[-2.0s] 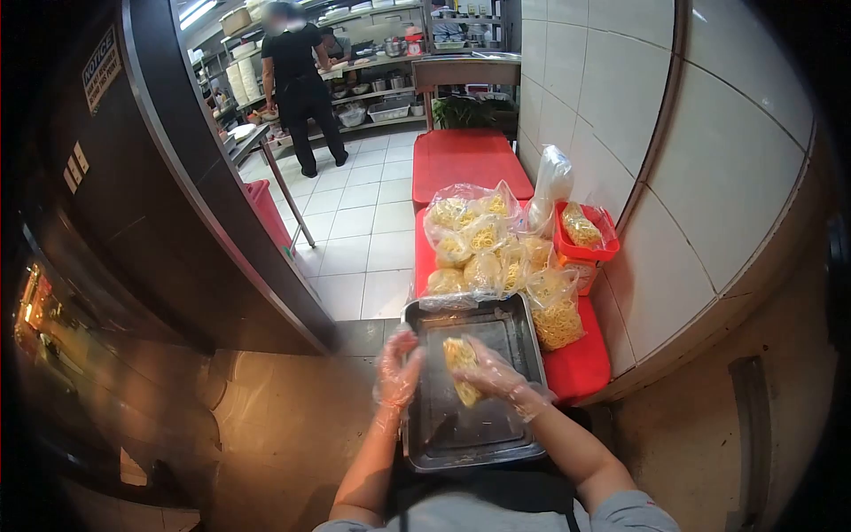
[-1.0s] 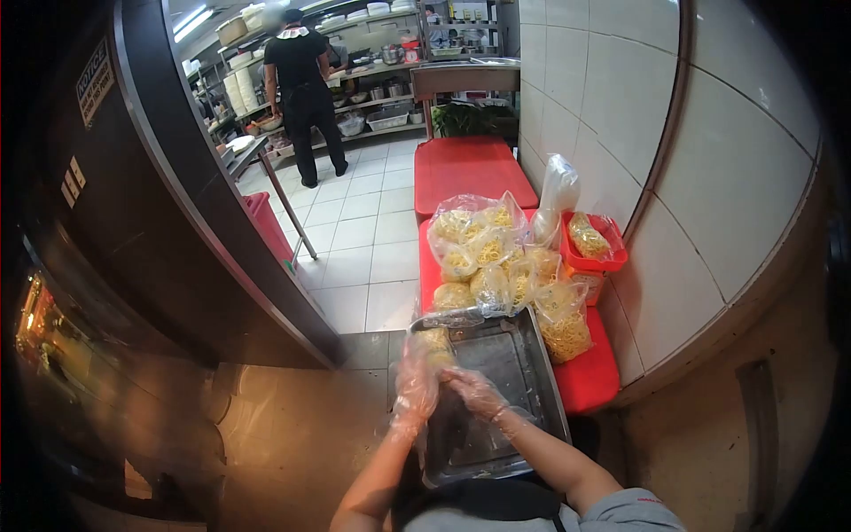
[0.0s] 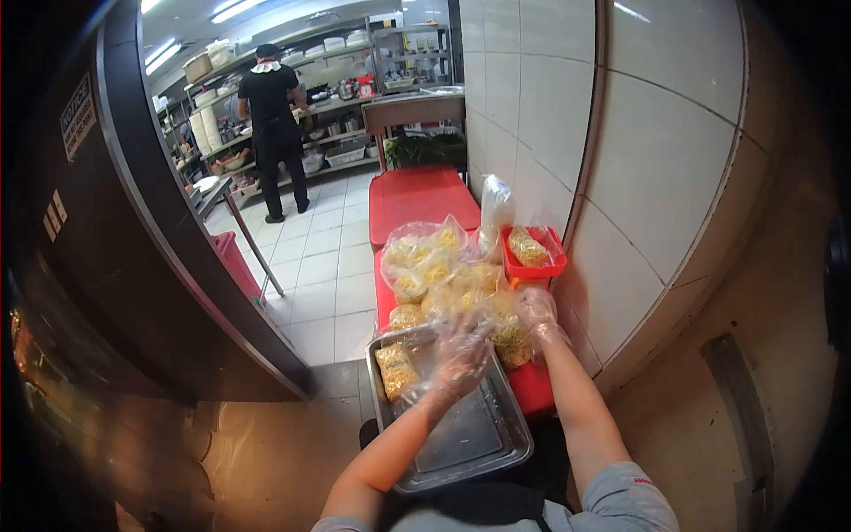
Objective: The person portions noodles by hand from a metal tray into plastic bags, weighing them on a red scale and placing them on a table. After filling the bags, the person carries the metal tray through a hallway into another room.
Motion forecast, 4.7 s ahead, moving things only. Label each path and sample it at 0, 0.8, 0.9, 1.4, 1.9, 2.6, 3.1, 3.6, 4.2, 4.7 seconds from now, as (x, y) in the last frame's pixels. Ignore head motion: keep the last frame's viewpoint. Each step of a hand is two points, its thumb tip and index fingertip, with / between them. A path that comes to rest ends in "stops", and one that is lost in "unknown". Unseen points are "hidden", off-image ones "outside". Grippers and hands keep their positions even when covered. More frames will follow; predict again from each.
small clear bag of yellow noodles: (513, 340) (477, 375) (459, 380) (443, 400) (442, 411) (444, 408) (466, 400) (462, 392) (452, 404) (427, 399)
left hand: (490, 349)/(487, 322) (456, 345)/(465, 345) (438, 358)/(445, 357) (413, 389)/(413, 385) (412, 402)/(412, 392) (427, 397)/(432, 394) (435, 404)/(440, 406) (442, 363)/(445, 377) (433, 364)/(441, 366) (413, 389)/(432, 388)
right hand: (518, 300)/(526, 296) (525, 319)/(530, 325) (516, 333)/(521, 338) (488, 371)/(492, 373) (454, 412)/(450, 371) (457, 396)/(462, 400) (467, 389)/(460, 384) (448, 403)/(454, 375) (443, 419)/(435, 388) (433, 416)/(447, 377)

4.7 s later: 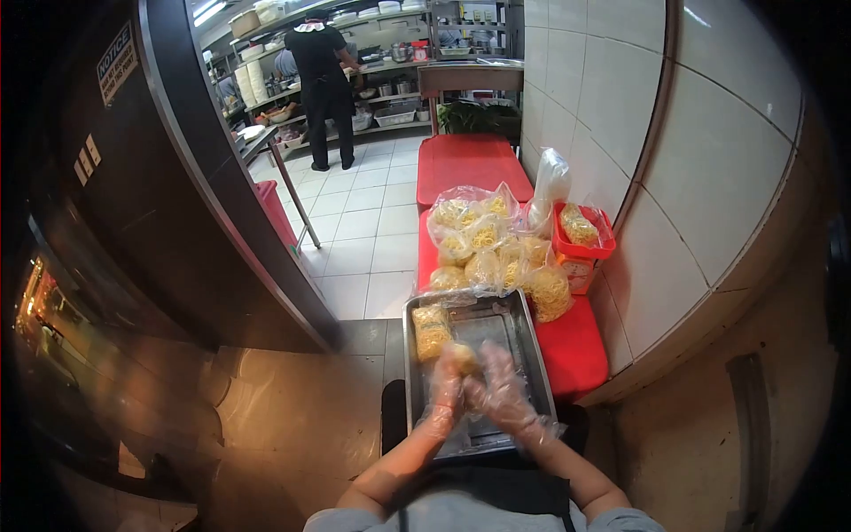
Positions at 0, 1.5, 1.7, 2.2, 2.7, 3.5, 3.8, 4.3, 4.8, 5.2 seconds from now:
small clear bag of yellow noodles: (461, 364) (464, 326) (464, 326) (464, 326) (464, 326) hidden hidden hidden hidden hidden
rectangular metal tray: (477, 375) (469, 372) (471, 369) (460, 357) (444, 356) hidden hidden hidden hidden hidden
left hand: (449, 352)/(467, 354) (407, 370)/(393, 342) (417, 362)/(397, 337) (416, 357)/(392, 336) outside outside (228, 531)/(232, 531) (103, 411)/(108, 409) (54, 322)/(55, 317) unknown
right hand: (467, 383)/(487, 344) (481, 381)/(498, 343) (467, 375)/(491, 339) (456, 373)/(481, 356) (444, 357)/(455, 354) (156, 377)/(174, 370) (195, 333)/(215, 326) (134, 340)/(141, 340) (81, 371)/(84, 370) (54, 347)/(57, 347)

